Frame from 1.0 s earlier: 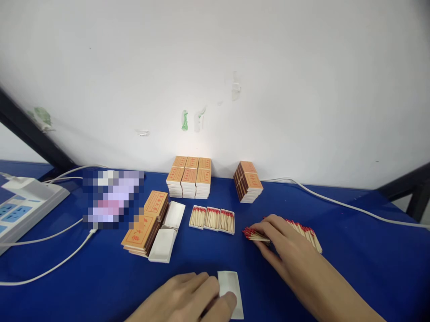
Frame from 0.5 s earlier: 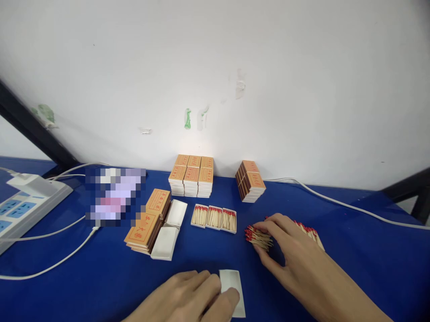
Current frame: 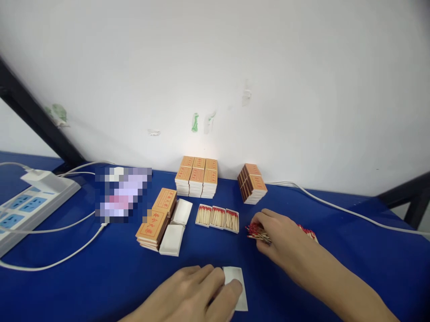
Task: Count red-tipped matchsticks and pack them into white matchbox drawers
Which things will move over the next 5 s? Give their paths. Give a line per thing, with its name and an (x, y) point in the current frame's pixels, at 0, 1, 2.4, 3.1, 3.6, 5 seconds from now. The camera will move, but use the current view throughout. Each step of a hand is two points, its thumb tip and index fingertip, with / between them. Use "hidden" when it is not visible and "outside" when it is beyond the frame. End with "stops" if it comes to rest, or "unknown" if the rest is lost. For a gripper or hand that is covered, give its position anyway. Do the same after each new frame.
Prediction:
white matchbox drawer: (235, 288) (236, 289) (228, 305) (230, 297) (233, 291) (235, 283)
bunch of red-tipped matchsticks: (261, 233) hidden (230, 284) (232, 285) (232, 286) (234, 282)
left hand: (223, 295)/(235, 289) (222, 304)/(242, 273) outside/(227, 237) (208, 309)/(219, 235) (214, 300)/(223, 244) (208, 273)/(217, 290)

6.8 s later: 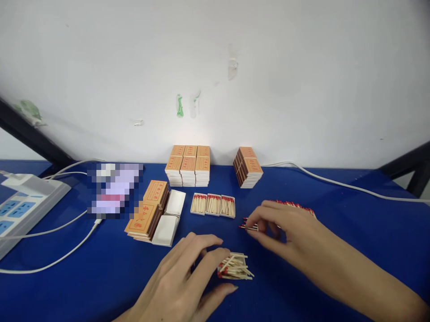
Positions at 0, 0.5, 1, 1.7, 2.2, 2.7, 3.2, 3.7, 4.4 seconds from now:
small bunch of red-tipped matchsticks: (250, 224) (250, 224) (251, 224) (252, 225) (250, 224) (250, 232) (231, 259) hidden hidden
left hand: (227, 277)/(230, 255) (229, 281)/(233, 246) (225, 276)/(230, 243) (221, 274)/(227, 242) (221, 272)/(228, 241) (221, 271)/(227, 241) (220, 271)/(224, 235) (219, 283)/(220, 237) (224, 274)/(223, 224)
right hand: (249, 227)/(249, 230) (258, 231)/(254, 219) (257, 220)/(262, 229) (271, 217)/(275, 224) (248, 219)/(253, 224) (247, 227)/(256, 238) (234, 257)/(237, 267) (241, 265)/(244, 260) (237, 260)/(240, 269)

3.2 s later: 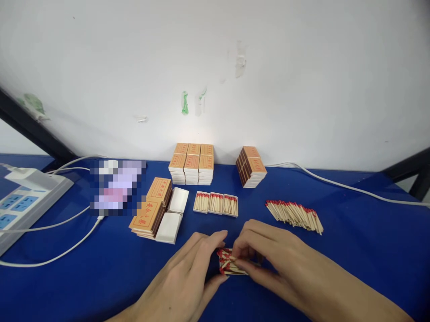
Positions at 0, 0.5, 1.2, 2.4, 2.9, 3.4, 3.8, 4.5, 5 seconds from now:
white matchbox drawer: (232, 263) (233, 262) (233, 263) (231, 271) (231, 273) stops
bunch of red-tipped matchsticks: (232, 262) (233, 261) (233, 261) (231, 269) (231, 271) stops
left hand: (224, 270)/(228, 235) (221, 282)/(223, 236) (227, 273)/(226, 224) (203, 261)/(232, 236) (211, 274)/(238, 257) (217, 282)/(243, 266) (225, 276)/(238, 276) (209, 273)/(232, 258) (212, 266)/(226, 263)
right hand: (237, 257)/(240, 267) (244, 265)/(247, 261) (240, 260)/(243, 269) (237, 261)/(235, 272) (236, 262)/(237, 273) (237, 263)/(236, 274) (237, 265)/(234, 276) (237, 266)/(234, 276) (237, 265)/(238, 278)

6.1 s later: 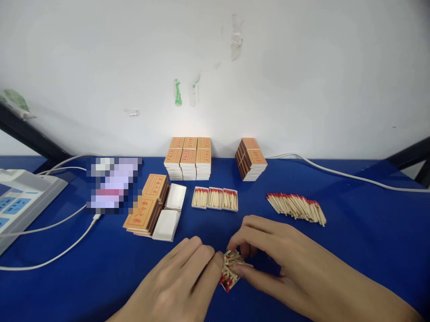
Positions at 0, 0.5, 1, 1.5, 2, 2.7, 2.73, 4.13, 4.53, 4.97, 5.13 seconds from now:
single red-tipped matchstick: hidden hidden hidden hidden (237, 303) (237, 303) (237, 303) hidden hidden hidden (234, 264)
left hand: (209, 278)/(224, 261) (208, 270)/(221, 262) (205, 277)/(224, 260) (201, 273)/(221, 258) (219, 290)/(232, 271) (220, 274)/(232, 256) (219, 272)/(231, 253) unknown
right hand: (232, 263)/(232, 266) (222, 261)/(225, 263) (235, 257)/(242, 265) (240, 280)/(253, 288) (242, 290)/(253, 285) (235, 274)/(240, 281) (234, 275)/(239, 282) (252, 255)/(259, 267) (241, 260)/(247, 273) (239, 267)/(250, 279) (242, 271)/(249, 281)

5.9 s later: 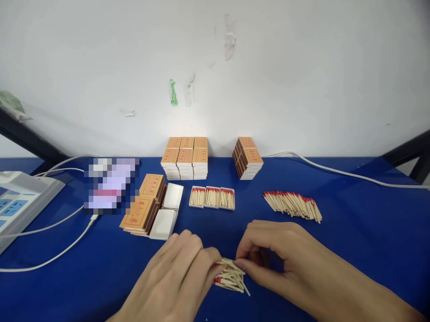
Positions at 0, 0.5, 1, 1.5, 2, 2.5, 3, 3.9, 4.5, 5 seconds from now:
white matchbox drawer: (228, 276) (228, 274) (227, 267) (227, 266) (228, 266) (228, 266) (230, 266) (230, 259) (231, 261) (226, 257)
bunch of red-tipped matchsticks: (229, 276) (228, 273) (228, 266) (228, 265) (228, 265) (228, 264) (230, 264) (230, 257) (232, 261) (226, 256)
left hand: (209, 267)/(218, 254) (218, 284)/(229, 260) (222, 273)/(240, 261) (221, 272)/(238, 260) (225, 274)/(229, 242) (224, 272)/(231, 251) (224, 273)/(236, 253) (214, 265)/(233, 233) (216, 282)/(240, 240) (213, 264)/(231, 234)
right hand: (235, 258)/(242, 273) (239, 265)/(246, 275) (241, 277)/(253, 284) (253, 271)/(251, 282) (239, 264)/(245, 276) (237, 282)/(238, 266) (237, 280)/(237, 268) (236, 282)/(219, 228) (235, 277)/(215, 220) (241, 272)/(219, 218)

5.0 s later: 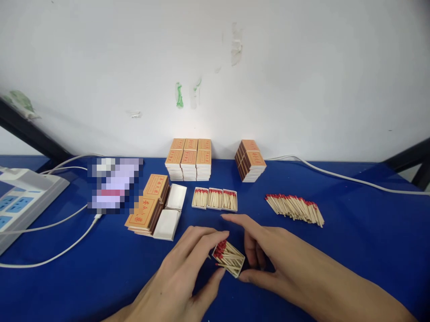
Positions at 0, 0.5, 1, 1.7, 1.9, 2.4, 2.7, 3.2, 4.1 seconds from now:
white matchbox drawer: (229, 259) (230, 258) (229, 258) (232, 253) (230, 251) (232, 252) (230, 250) (230, 249) (226, 253)
left hand: (216, 265)/(234, 236) (225, 269)/(242, 251) (220, 261)/(237, 245) (204, 249)/(212, 222) (205, 252)/(213, 223) (205, 252)/(215, 224) (206, 252)/(215, 224) (209, 253)/(221, 235) (216, 264)/(229, 244)
right hand: (243, 274)/(222, 220) (239, 267)/(232, 257) (234, 273)/(231, 256) (234, 262)/(226, 250) (235, 261)/(224, 245) (237, 258)/(228, 257) (237, 259)/(227, 252) (236, 257)/(226, 251) (238, 269)/(229, 243)

